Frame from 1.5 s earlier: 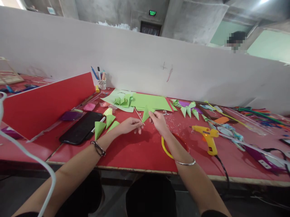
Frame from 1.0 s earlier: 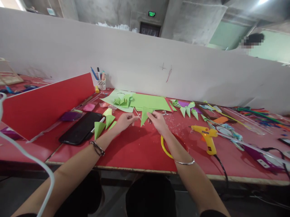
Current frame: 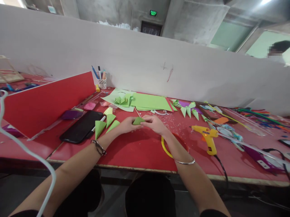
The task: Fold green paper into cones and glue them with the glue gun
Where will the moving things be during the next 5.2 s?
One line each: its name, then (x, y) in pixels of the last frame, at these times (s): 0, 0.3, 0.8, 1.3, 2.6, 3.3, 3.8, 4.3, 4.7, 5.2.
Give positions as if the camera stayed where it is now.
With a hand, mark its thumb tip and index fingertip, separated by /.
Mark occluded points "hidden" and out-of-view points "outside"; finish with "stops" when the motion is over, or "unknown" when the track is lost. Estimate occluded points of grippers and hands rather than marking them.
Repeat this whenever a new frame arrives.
green paper cone: (138, 121) (138, 119) (137, 122) (140, 121) (146, 115) (137, 123) (138, 123) (142, 128) (143, 123) (141, 123)
left hand: (144, 127)/(141, 128) (142, 125)/(139, 126) (137, 125)/(136, 126) (141, 125)/(138, 125) (139, 113)/(133, 124) (143, 130)/(140, 129) (143, 130)/(142, 127) (145, 138)/(142, 133) (144, 130)/(139, 129) (144, 131)/(143, 126)
right hand: (141, 124)/(140, 125) (143, 118)/(140, 115) (143, 120)/(142, 120) (139, 122)/(138, 125) (145, 116)/(144, 116) (139, 123)/(138, 128) (137, 132)/(132, 120) (134, 137)/(136, 134) (135, 131)/(136, 121) (137, 132)/(134, 123)

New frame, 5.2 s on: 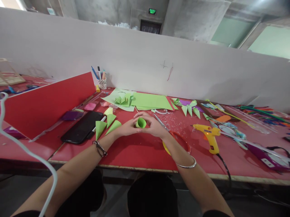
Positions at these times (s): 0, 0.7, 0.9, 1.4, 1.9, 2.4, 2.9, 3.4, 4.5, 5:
green paper cone: (141, 123) (145, 117) (146, 116) (146, 113) (149, 111) (149, 112) (149, 113) (149, 112) (133, 121) (126, 121)
green paper cone: (114, 126) (114, 126) (114, 126) (114, 126) (114, 126) (114, 126) (117, 125) (129, 120) (132, 123) (124, 123)
green paper cone: (111, 119) (111, 119) (111, 119) (111, 119) (111, 119) (111, 119) (111, 119) (111, 119) (111, 119) (119, 113)
left hand: (144, 131)/(144, 126) (145, 126)/(143, 130) (146, 127)/(142, 134) (146, 126)/(143, 133) (144, 122)/(141, 129) (145, 124)/(141, 132) (119, 127)/(114, 122) (125, 123)/(127, 121) (143, 127)/(137, 127) (131, 126)/(129, 130)
right hand: (137, 132)/(134, 123) (143, 115)/(144, 116) (145, 113)/(144, 114) (142, 117)/(140, 119) (143, 117)/(141, 119) (147, 114)/(148, 106) (150, 112)/(151, 109) (150, 111)/(150, 107) (140, 108)/(136, 103) unknown

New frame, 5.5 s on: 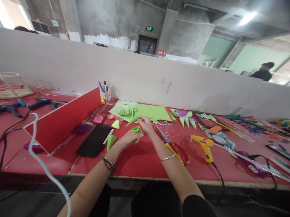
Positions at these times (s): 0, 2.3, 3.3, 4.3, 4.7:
green paper cone: (111, 140) (125, 116) hidden (122, 123) hidden
left hand: (144, 135)/(138, 138) (142, 127)/(140, 125) (137, 124)/(141, 124) (118, 115)/(123, 118) (133, 122)/(134, 119)
right hand: (138, 116)/(138, 114) (132, 118)/(130, 115) (143, 126)/(137, 123) (133, 139)/(132, 127) (135, 136)/(135, 124)

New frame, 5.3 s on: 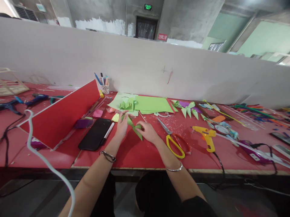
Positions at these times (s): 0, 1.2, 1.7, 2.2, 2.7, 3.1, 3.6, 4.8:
green paper cone: (129, 121) (135, 122) (137, 125) (134, 128) (133, 128) (136, 123) (133, 126) (97, 125)
green paper cone: (138, 131) (152, 125) (140, 123) hidden hidden hidden hidden hidden
left hand: (129, 113)/(129, 112) (141, 125)/(139, 122) (143, 128)/(142, 122) (132, 114)/(142, 120) (133, 115)/(141, 122) (137, 122)/(137, 122) (136, 129)/(136, 124) (133, 135)/(134, 125)
right hand: (137, 128)/(135, 126) (150, 128)/(149, 127) (141, 120)/(139, 117) (143, 116)/(142, 115) (138, 125)/(136, 127) (140, 122)/(140, 124) (135, 127)/(134, 129) (140, 119)/(142, 119)

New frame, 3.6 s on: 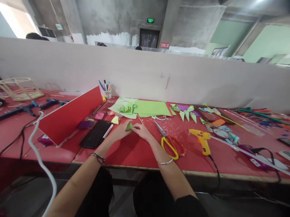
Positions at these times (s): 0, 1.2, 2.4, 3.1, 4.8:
green paper cone: (129, 127) (98, 125) stops
large green paper sheet: (153, 108) (153, 108) (153, 105) (130, 146) hidden
left hand: (133, 130)/(133, 125) (130, 136)/(132, 127) (130, 137)/(133, 130) (118, 156)/(124, 142) (106, 142)/(109, 142)
right hand: (132, 128)/(131, 130) (137, 121)/(139, 121) (151, 104)/(151, 106) (147, 153)/(142, 157) unknown

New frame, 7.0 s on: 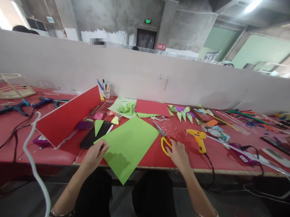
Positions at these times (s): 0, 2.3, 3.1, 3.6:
large green paper sheet: (128, 146) (125, 146) (132, 150) (134, 149)
scissors with yellow and red handles: (166, 140) (119, 106) (121, 109) (121, 109)
left hand: (108, 145)/(104, 151) (121, 155)/(118, 161) (116, 162)/(132, 161) (117, 160)/(128, 154)
right hand: (168, 146)/(171, 140) (120, 104)/(121, 104) (154, 140)/(160, 131) (157, 140)/(153, 135)

